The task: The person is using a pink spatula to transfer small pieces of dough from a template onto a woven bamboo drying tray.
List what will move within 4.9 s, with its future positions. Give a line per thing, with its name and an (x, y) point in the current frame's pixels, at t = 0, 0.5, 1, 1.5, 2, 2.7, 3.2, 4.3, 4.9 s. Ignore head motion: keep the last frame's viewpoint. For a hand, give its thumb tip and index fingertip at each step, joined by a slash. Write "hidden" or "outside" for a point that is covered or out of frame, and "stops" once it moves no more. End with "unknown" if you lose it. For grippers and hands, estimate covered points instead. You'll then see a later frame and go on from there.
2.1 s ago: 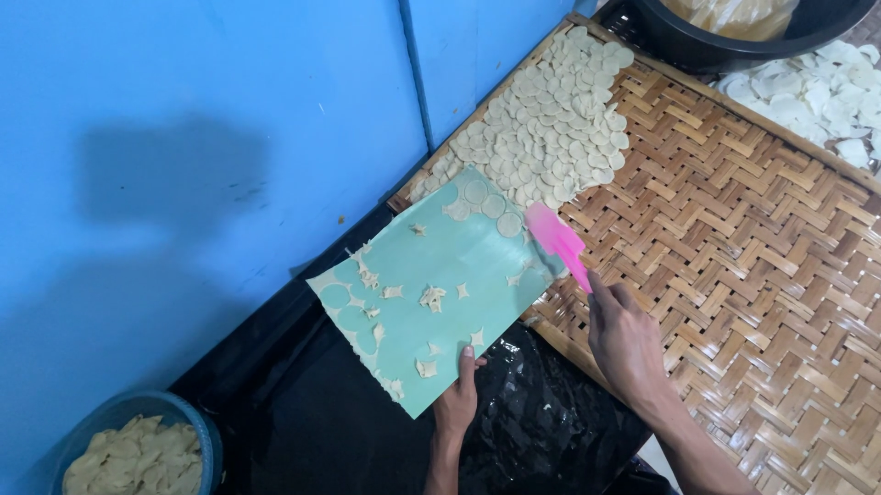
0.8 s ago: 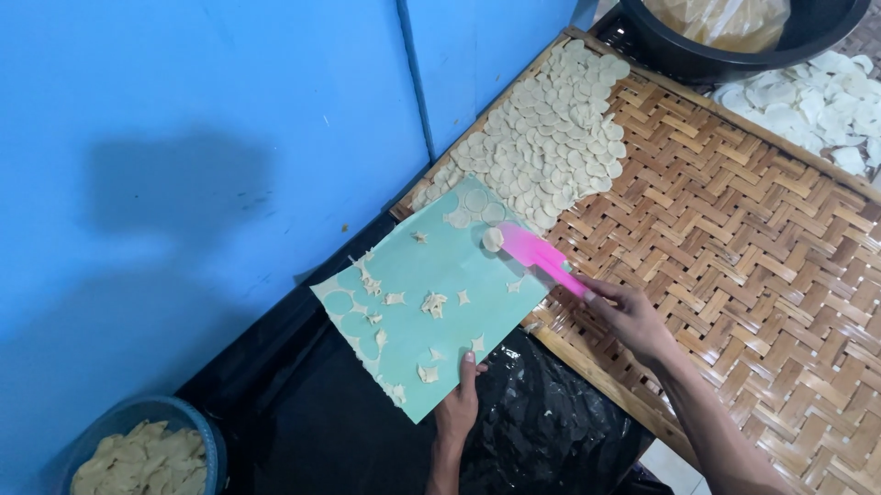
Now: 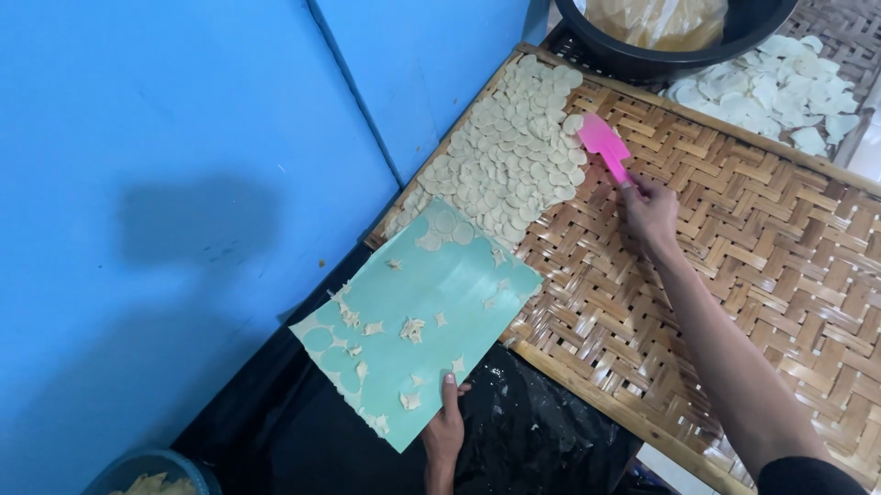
pink spatula: (607, 147) (606, 143) (508, 247) (507, 244) (502, 252) (512, 276) (603, 146) (500, 233) (483, 238)
small round dough piece: (463, 234) (463, 233) (464, 235) (464, 232) (462, 236) (468, 261) (572, 120) hidden hidden
right hand: (626, 182)/(630, 172) (631, 199)/(633, 177) (544, 299)/(535, 265) (541, 293)/(536, 263) (536, 292)/(530, 267) (577, 314)/(560, 298) (622, 186)/(618, 177) (541, 275)/(532, 252) (518, 281)/(510, 250)

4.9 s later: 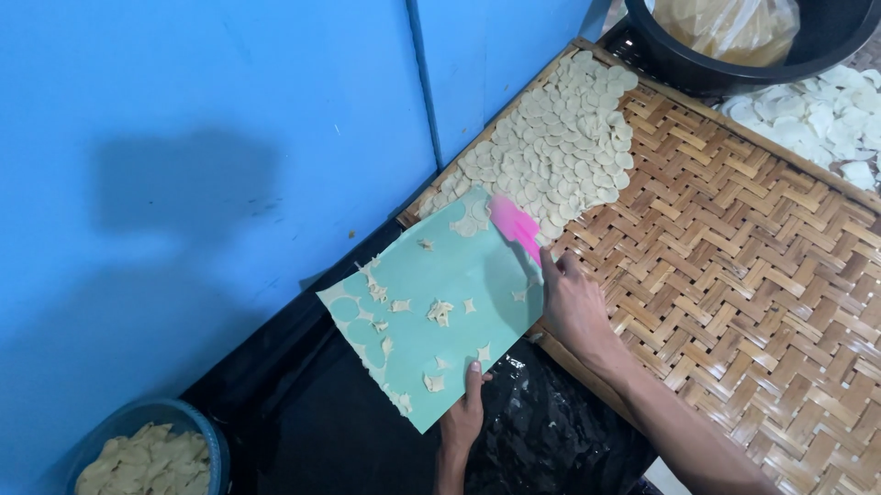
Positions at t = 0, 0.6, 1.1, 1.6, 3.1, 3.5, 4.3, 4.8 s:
pink spatula: (520, 231) (514, 230) (563, 226) (654, 134) (548, 308) (505, 359) (504, 343) (492, 336)
mint green template sheet: (439, 305) (440, 308) (441, 305) (438, 305) (431, 371) (413, 415) stops
small round dough piece: (479, 210) (475, 211) (520, 200) (626, 104) hidden hidden hidden hidden
small round dough piece: (465, 227) (465, 232) (465, 228) (463, 227) (475, 298) (450, 323) (456, 326) (460, 328)
clump of dough scraps: (439, 313) (439, 315) (437, 313) (433, 314) (408, 377) (398, 420) (401, 425) (406, 427)
left hand: (476, 368)/(475, 360) (475, 367)/(472, 359) (473, 365)/(473, 359) (468, 365)/(472, 363) (389, 458)/(389, 429) outside/(403, 484) outside/(401, 490) outside/(400, 492)
right hand: (552, 278)/(546, 246) (546, 267)/(540, 250) (611, 276)/(599, 263) (671, 172)/(672, 161) (601, 366)/(600, 335) (560, 421)/(551, 383) (570, 397)/(548, 362) (554, 390)/(534, 354)

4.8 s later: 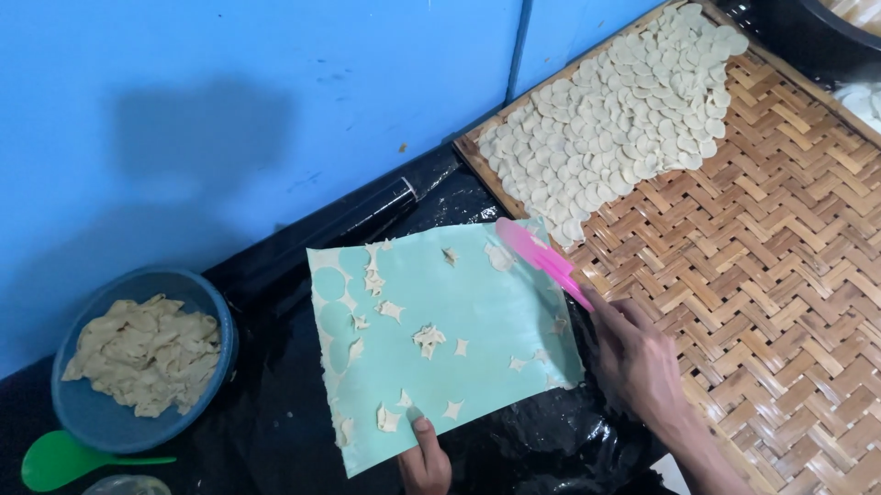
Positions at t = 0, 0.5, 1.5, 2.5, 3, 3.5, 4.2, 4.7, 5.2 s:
pink spatula: (545, 261) (527, 279) (560, 269) (557, 281) (640, 250) (664, 233) (588, 282) (558, 338) (555, 381)
mint green template sheet: (440, 334) (442, 335) (443, 338) (448, 334) hidden hidden (428, 366) (424, 334) (419, 338)
small round dough piece: (500, 257) (501, 258) (503, 259) (502, 265) (596, 218) hidden hidden hidden hidden
clump of dough scraps: (428, 340) (429, 340) (430, 343) (434, 338) hidden hidden (402, 337) (398, 314) (400, 320)
left hand: (422, 420)/(411, 396) (419, 418)/(407, 397) (423, 422)/(412, 398) (420, 430)/(405, 419) unknown
right hand: (598, 325)/(587, 286) (583, 343)/(567, 305) (614, 331)/(603, 297) (615, 330)/(598, 308) (680, 311)/(675, 289) (688, 310)/(688, 274) (642, 342)/(638, 311) (627, 383)/(618, 354) (619, 444)/(605, 408)

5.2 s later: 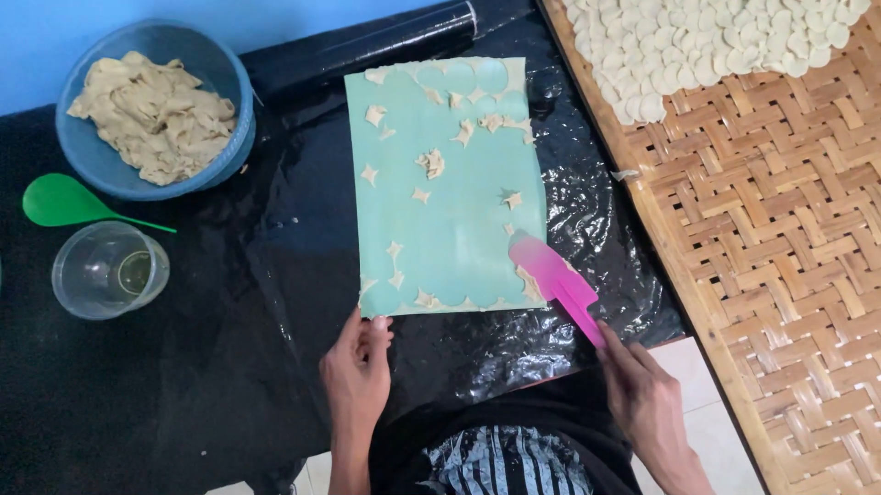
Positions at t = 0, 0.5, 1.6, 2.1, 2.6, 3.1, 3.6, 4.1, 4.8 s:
pink spatula: (562, 283) (481, 290) (523, 228) (516, 218) (503, 234) (485, 230) (476, 244) (468, 290) (490, 229)
mint green template sheet: (445, 188) (467, 183) (462, 177) (462, 177) (462, 177) (472, 192) (472, 193) (471, 190) (476, 200)
clump of dough scraps: (431, 164) (449, 159) stops
left hand: (383, 320)/(367, 298) (425, 325)/(391, 288) (382, 298)/(379, 285) (456, 236)/(448, 217) (413, 263)/(393, 281) (411, 320)/(421, 332) (407, 317)/(422, 314) stops
right hand: (604, 355)/(604, 319) (527, 363)/(524, 326) (551, 279)/(555, 258) (566, 274)/(558, 254) (557, 286)/(565, 268) (540, 272)/(543, 270) (549, 269)/(541, 284) (542, 304)/(525, 283) (545, 265)/(539, 252)

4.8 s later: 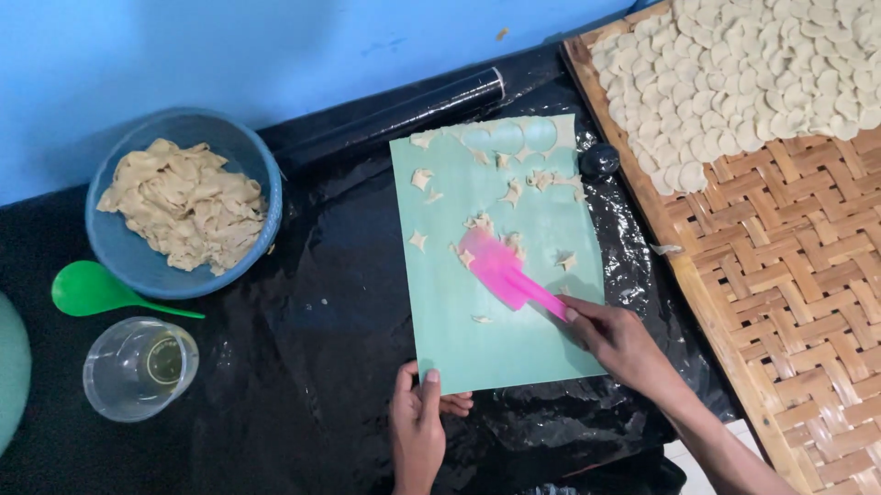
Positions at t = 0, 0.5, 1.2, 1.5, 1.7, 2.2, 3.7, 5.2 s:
pink spatula: (509, 276) (518, 283) (545, 328) (549, 296) (533, 270) (545, 311) (554, 186) (506, 174)
mint green template sheet: (498, 254) (499, 254) (499, 255) (497, 252) (499, 253) (498, 252) (482, 281) (496, 293)
clump of dough scraps: (480, 226) (480, 226) (480, 226) (480, 226) (480, 226) (480, 226) (480, 226) (489, 256)
left hand: (432, 368)/(443, 369) (432, 366)/(441, 366) (426, 365)/(436, 364) (427, 361)/(436, 360) (429, 360)/(439, 359) (423, 357)/(433, 357) (428, 387)/(433, 389) (422, 370)/(396, 344)
right hand: (569, 315)/(561, 299) (578, 324)/(565, 351) (608, 355)/(612, 390) (608, 352)/(606, 393) (587, 314)/(578, 348) (610, 338)/(607, 388) (596, 238)/(596, 225) (562, 203)/(557, 180)

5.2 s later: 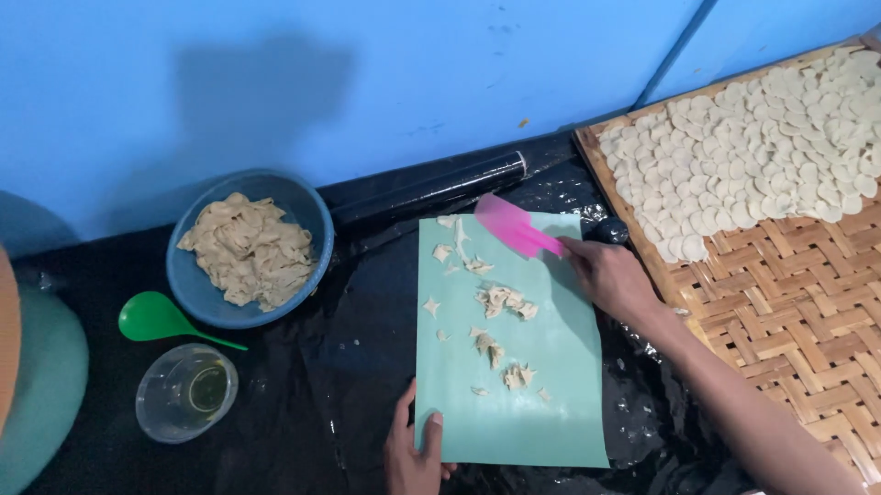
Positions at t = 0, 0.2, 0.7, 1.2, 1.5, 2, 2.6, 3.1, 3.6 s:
pink spatula: (519, 230) (471, 240) (524, 247) (466, 287) (509, 334) (543, 344) (474, 346) (497, 362) (480, 347)
mint green template sheet: (509, 338) (510, 339) (510, 332) (509, 323) (507, 319) (499, 310) (509, 308) (497, 305) (496, 311)
clump of dough scraps: (504, 301) (507, 303) (507, 303) (494, 324) (517, 348) (505, 349) (522, 344) (499, 330) (510, 313)
left hand: (437, 410)/(412, 385) (437, 413)/(414, 386) (437, 405)/(419, 378) (437, 399)/(422, 371) (432, 397)/(420, 371) (428, 397)/(417, 376) (488, 407)/(477, 381) (477, 400)/(488, 362) (447, 371)/(461, 347)
right hand: (570, 256)/(565, 236) (531, 253)/(520, 238) (581, 267)/(564, 250) (529, 278)/(507, 263) (575, 323)/(538, 306) (614, 373)/(599, 343) (517, 480)/(505, 442) (591, 436)/(578, 413) (609, 425)/(592, 403)

